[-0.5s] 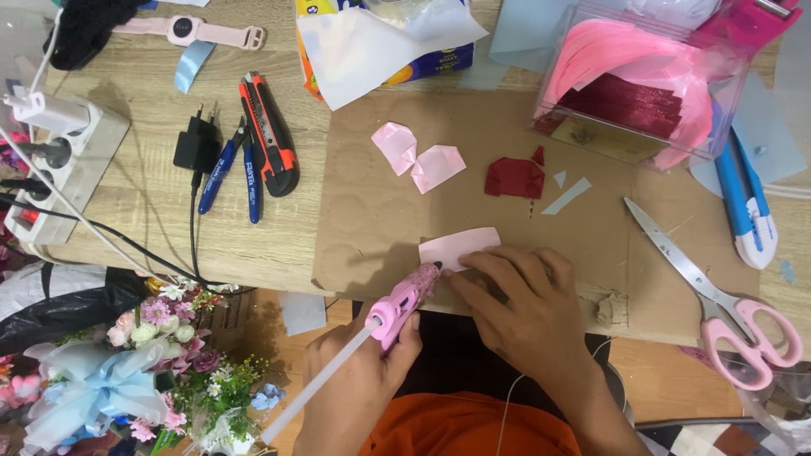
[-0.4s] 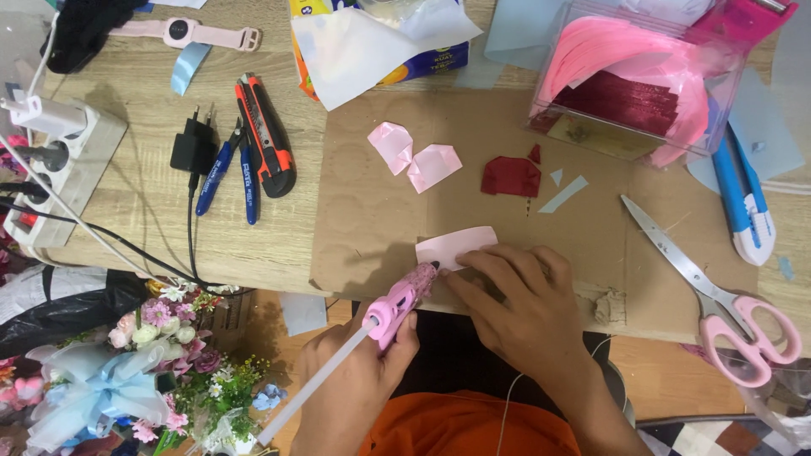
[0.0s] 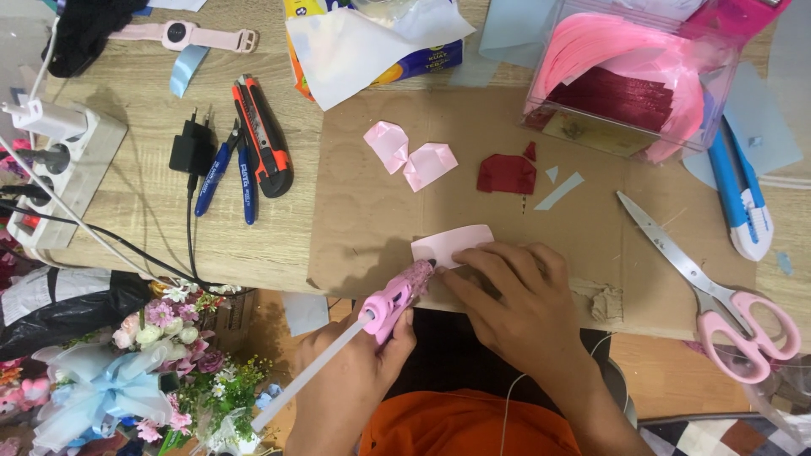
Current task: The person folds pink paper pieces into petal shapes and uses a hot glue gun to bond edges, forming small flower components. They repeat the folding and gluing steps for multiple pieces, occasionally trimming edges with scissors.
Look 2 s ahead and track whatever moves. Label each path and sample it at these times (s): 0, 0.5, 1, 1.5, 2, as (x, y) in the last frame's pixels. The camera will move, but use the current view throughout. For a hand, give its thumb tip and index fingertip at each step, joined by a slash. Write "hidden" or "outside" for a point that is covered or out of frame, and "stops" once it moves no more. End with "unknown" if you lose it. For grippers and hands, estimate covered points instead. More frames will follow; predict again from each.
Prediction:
pink hot glue gun: (395, 300) (397, 297) (333, 219) (322, 222) (322, 222)
left hand: (406, 318)/(373, 337) (405, 316)/(368, 344) (324, 257)/(304, 218) (409, 270)/(417, 266) (405, 264)/(419, 266)

